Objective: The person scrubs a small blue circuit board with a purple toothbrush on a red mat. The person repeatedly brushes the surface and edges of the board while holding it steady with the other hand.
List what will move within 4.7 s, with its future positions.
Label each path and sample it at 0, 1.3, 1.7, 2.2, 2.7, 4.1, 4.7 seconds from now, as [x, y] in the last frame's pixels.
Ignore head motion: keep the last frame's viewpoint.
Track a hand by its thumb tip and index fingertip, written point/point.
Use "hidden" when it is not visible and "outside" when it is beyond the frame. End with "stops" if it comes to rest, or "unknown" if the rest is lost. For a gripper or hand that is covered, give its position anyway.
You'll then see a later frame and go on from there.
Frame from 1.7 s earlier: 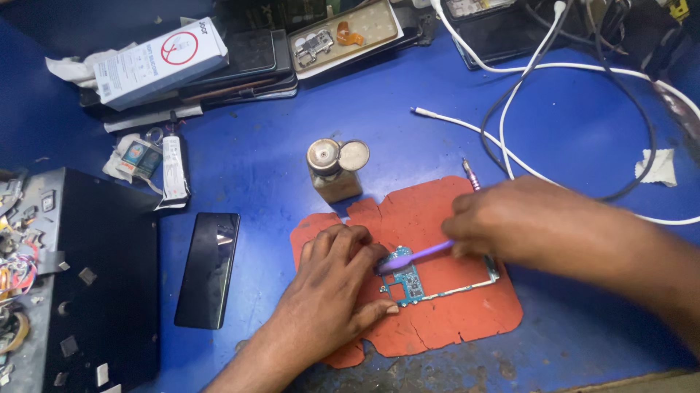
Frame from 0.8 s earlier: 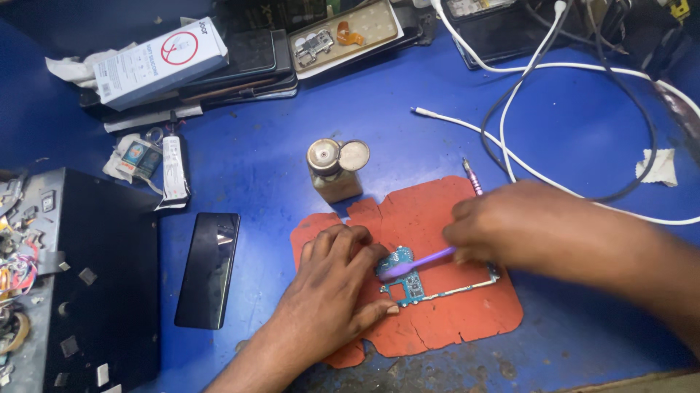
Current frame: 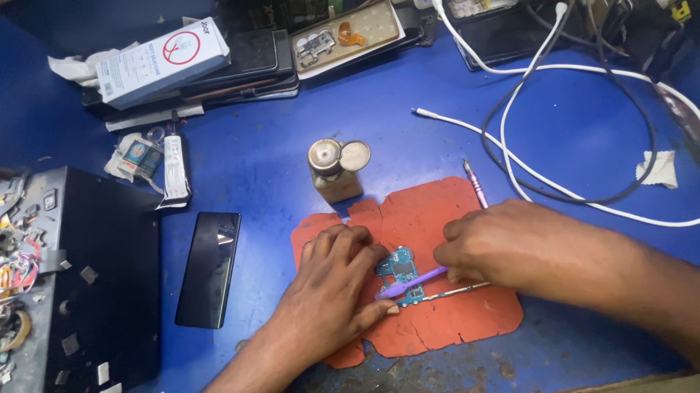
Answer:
purple toothbrush: [419, 281] [421, 273] [456, 203] [415, 236] [429, 224] [414, 242] [412, 245]
left hand: [392, 315]/[383, 251] [393, 313]/[383, 249] [398, 304]/[381, 248] [386, 303]/[374, 242] stops
right hand: [468, 283]/[470, 266] [463, 275]/[469, 259] [506, 187]/[498, 170] [446, 231]/[441, 216] [456, 226]/[449, 215] [486, 237]/[440, 224] [472, 239]/[436, 230]

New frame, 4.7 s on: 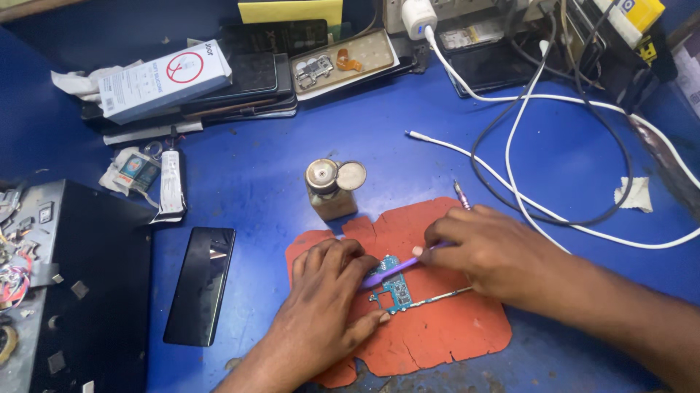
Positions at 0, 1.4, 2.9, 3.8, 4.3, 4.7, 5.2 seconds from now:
purple toothbrush: [404, 265] [407, 259] [409, 276] [406, 260] [404, 263] [413, 253] [406, 261]
right hand: [462, 261]/[427, 251] [486, 260]/[440, 247] [487, 269]/[437, 256] [479, 264]/[438, 251] [462, 265]/[429, 251] [468, 261]/[425, 243] [477, 262]/[432, 250]

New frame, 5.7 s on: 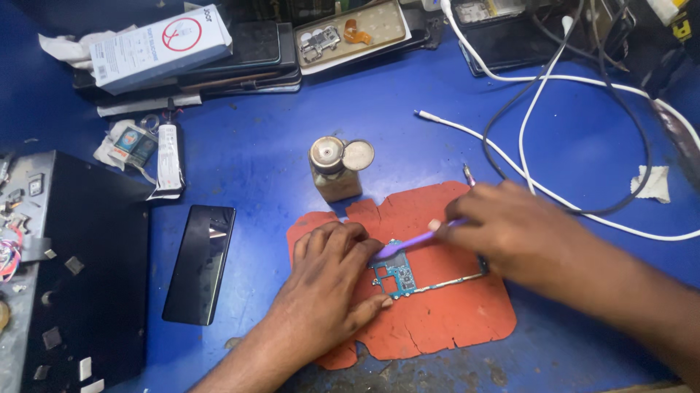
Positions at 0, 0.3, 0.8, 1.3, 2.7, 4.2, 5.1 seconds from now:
right hand: [487, 245]/[444, 233] [495, 250]/[445, 232] [478, 241]/[442, 225] [479, 254]/[435, 231] [486, 253]/[438, 238] [494, 254]/[447, 240] [494, 262]/[445, 240]

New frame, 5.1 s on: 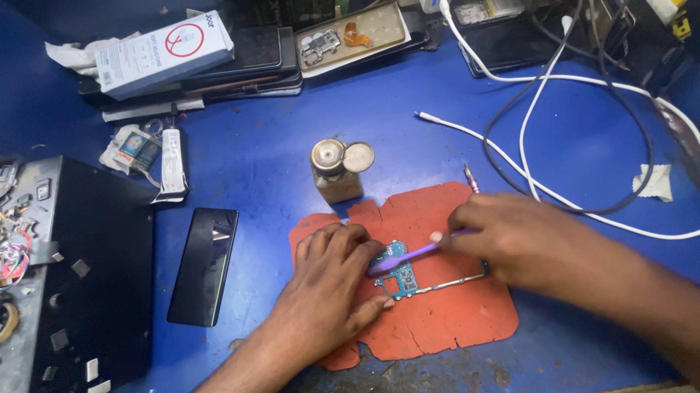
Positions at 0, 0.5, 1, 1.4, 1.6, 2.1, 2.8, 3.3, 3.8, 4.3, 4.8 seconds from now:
purple toothbrush: [413, 254] [414, 251] [423, 240] [412, 251] [419, 240] [418, 244] [422, 238] [415, 247] [413, 249] [418, 242] [414, 247]
right hand: [495, 263]/[446, 242] [497, 252]/[449, 237] [481, 247]/[446, 234] [481, 261]/[439, 240] [478, 257]/[432, 233] [483, 260]/[430, 235] [476, 244]/[437, 231] [489, 262]/[443, 241] [491, 256]/[442, 239] [479, 257]/[435, 236] [480, 266]/[431, 241]

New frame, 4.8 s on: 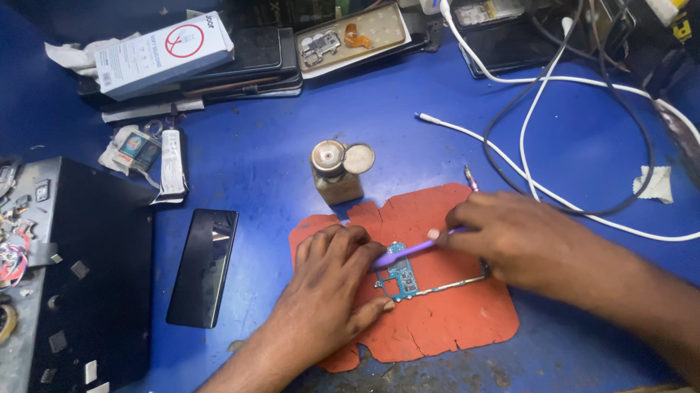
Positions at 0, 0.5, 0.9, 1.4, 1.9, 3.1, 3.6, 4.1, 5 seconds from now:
purple toothbrush: [415, 249] [413, 251] [416, 247] [416, 248] [414, 252] [415, 265] [418, 249] [423, 240] [423, 239]
right hand: [480, 268]/[432, 243] [489, 262]/[433, 240] [481, 259]/[436, 240] [489, 258]/[442, 240] [489, 262]/[436, 241] [492, 265]/[441, 249] [495, 267]/[449, 239] [475, 238]/[442, 229] [451, 241]/[443, 230]

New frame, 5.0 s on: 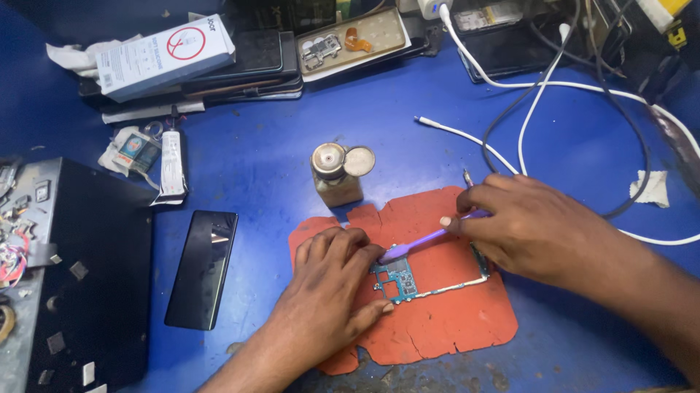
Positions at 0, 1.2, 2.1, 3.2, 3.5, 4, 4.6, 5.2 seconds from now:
right hand: [450, 243]/[441, 232] [477, 249]/[439, 232] [475, 244]/[442, 230] [491, 268]/[443, 241] [494, 261]/[444, 239] [496, 261]/[445, 232] [486, 259]/[450, 239] [492, 266]/[442, 237]

